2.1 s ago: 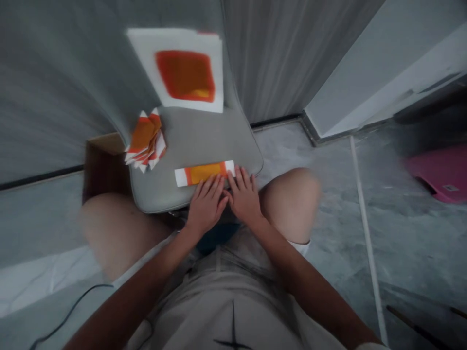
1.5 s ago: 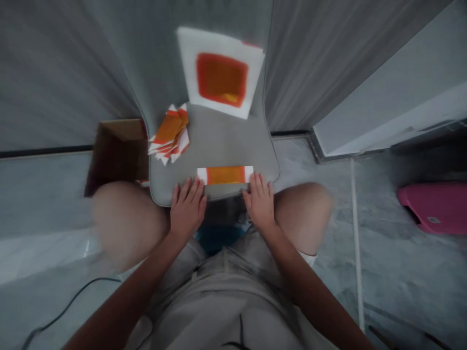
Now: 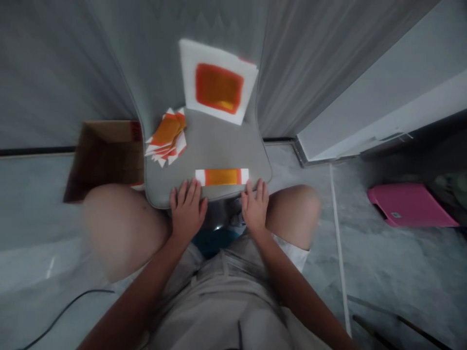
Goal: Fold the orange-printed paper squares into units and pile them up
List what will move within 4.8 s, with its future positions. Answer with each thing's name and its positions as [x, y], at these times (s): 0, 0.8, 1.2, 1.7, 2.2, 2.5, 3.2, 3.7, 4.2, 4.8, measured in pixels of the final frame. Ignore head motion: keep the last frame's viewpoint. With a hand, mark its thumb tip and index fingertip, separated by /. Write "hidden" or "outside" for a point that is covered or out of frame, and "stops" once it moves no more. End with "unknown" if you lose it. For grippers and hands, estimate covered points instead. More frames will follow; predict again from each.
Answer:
white paper square with orange print: [222, 177] [222, 177] [222, 177] [222, 178] [222, 179] [221, 171] [212, 184] [211, 177] stops
left hand: [205, 199]/[200, 181] [205, 200]/[201, 180] [206, 200]/[201, 181] [205, 199]/[199, 180] [205, 199]/[200, 180] [206, 198]/[189, 178] [205, 204]/[208, 191] [205, 197]/[205, 189] [203, 184]/[204, 181] [208, 199]/[211, 182]
right hand: [244, 194]/[248, 180] [247, 192]/[254, 178] [229, 178]/[234, 166] [229, 179]/[232, 167] [231, 176]/[234, 172] [237, 171]/[233, 172] [230, 190]/[224, 187] [227, 184]/[224, 183] [217, 188]/[210, 179] [214, 193]/[209, 179]

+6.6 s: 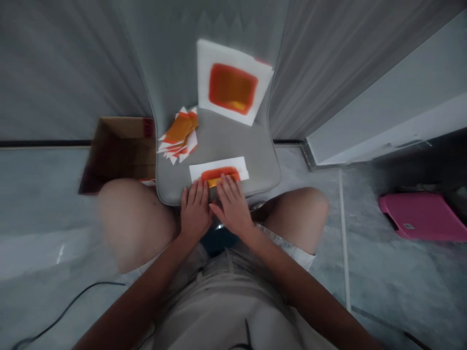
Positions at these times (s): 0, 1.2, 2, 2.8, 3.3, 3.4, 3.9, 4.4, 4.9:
white paper square with orange print: [219, 173] [218, 174] [218, 174] [218, 174] [218, 173] [215, 172] [225, 172] [226, 180] [229, 179]
left hand: [213, 202]/[207, 181] [229, 217]/[226, 191] [224, 203]/[215, 182] [210, 207]/[202, 186] [220, 201]/[222, 185] [219, 199]/[219, 183] [221, 189]/[221, 176] [221, 186]/[220, 175] [223, 186]/[223, 172]
right hand: [210, 203]/[216, 180] [236, 191]/[242, 175] [234, 192]/[242, 175] [235, 191]/[243, 176] [238, 168]/[239, 159] [230, 164]/[231, 155] [234, 168]/[232, 168] [229, 168]/[229, 182] [238, 174]/[237, 170]

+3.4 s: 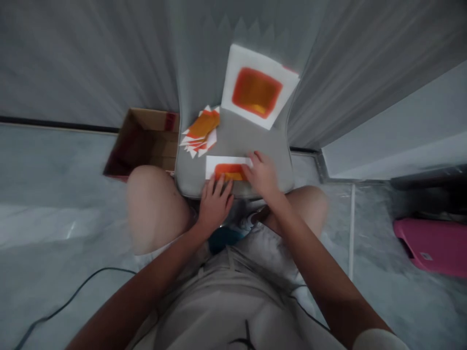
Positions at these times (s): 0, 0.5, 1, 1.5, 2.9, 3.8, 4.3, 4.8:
white paper square with orange print: [230, 169] [240, 171] [240, 179] [243, 178] [240, 174] [230, 176] [230, 176] [245, 159]
left hand: [232, 195]/[234, 180] [235, 186]/[236, 174] [235, 183]/[235, 172] [237, 184]/[239, 170] [234, 180]/[233, 176] [223, 176]/[211, 152] [229, 179]/[233, 168] [247, 163]/[251, 155]
right hand: [246, 164]/[248, 155] [251, 167]/[248, 168] [247, 166]/[244, 181] [253, 174]/[252, 170] [249, 162]/[239, 176] [227, 180]/[229, 175] [231, 180]/[231, 173] [246, 169]/[243, 162]

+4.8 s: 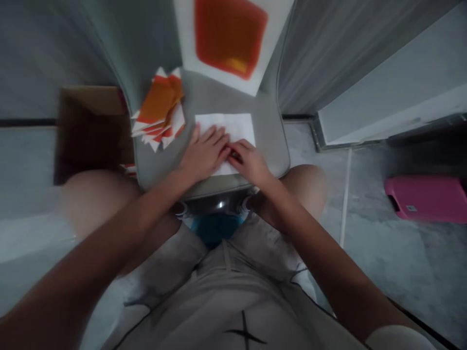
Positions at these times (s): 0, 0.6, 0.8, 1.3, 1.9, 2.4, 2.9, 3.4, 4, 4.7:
white paper square with orange print: [227, 143] [225, 138] [224, 135] [225, 138] [225, 142] [225, 141] [227, 145] [226, 156] [222, 159] [217, 164]
left hand: [228, 151]/[232, 137] [231, 159]/[232, 130] [232, 164]/[230, 129] [233, 164]/[228, 125] [229, 168]/[222, 122] [229, 168]/[221, 122] [231, 172]/[221, 128] [227, 164]/[220, 145] [220, 168]/[217, 147] [220, 168]/[214, 142]
right hand: [229, 157]/[224, 148] [223, 171]/[224, 141] [225, 166]/[227, 148] [219, 148]/[232, 146] [220, 121]/[231, 129] [221, 108]/[229, 118] [237, 113]/[240, 113] [249, 155]/[254, 148] [243, 153]/[243, 150] [226, 155]/[221, 146]

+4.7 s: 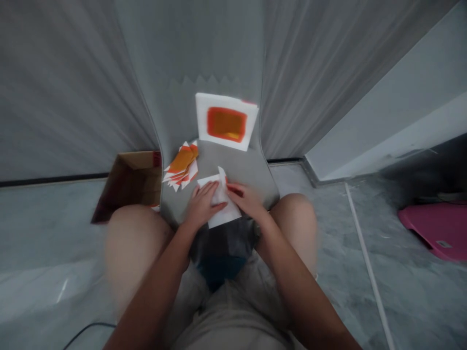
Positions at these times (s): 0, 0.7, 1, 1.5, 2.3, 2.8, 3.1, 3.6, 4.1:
left hand: [224, 201]/[220, 182] [217, 202]/[212, 179] [220, 191]/[228, 182] [225, 190]/[229, 178] [227, 183]/[229, 174] [226, 183]/[224, 169] [223, 199]/[225, 186] [221, 192]/[221, 180] [219, 189]/[219, 173]
right hand: [227, 190]/[224, 184] [225, 194]/[225, 184] [224, 194]/[224, 185] [224, 203]/[223, 188] [228, 217]/[234, 201] [232, 220]/[235, 205] [232, 187]/[234, 183] [224, 178]/[221, 177] [222, 183]/[217, 180]

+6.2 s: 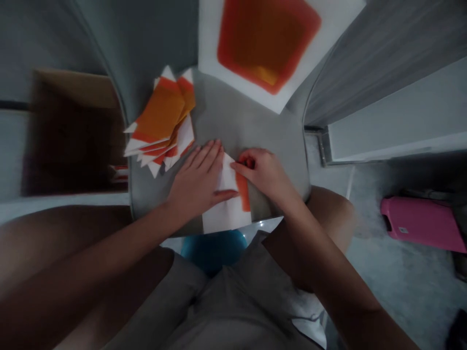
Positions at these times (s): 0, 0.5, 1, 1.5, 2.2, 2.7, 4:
white paper square with orange print: [228, 194] [233, 195] [243, 209] [240, 212] [232, 189] [227, 187] [227, 193]
left hand: [236, 188]/[228, 146] [236, 180]/[226, 138] [239, 179]/[231, 184] [235, 179]/[232, 183] [228, 162]/[222, 144] [230, 152]/[222, 146] unknown
right hand: [232, 162]/[238, 165] [237, 163]/[243, 169] [244, 181]/[245, 183] [246, 183]/[245, 189] [252, 167]/[251, 170] [252, 168]/[246, 158] [253, 165]/[246, 159]

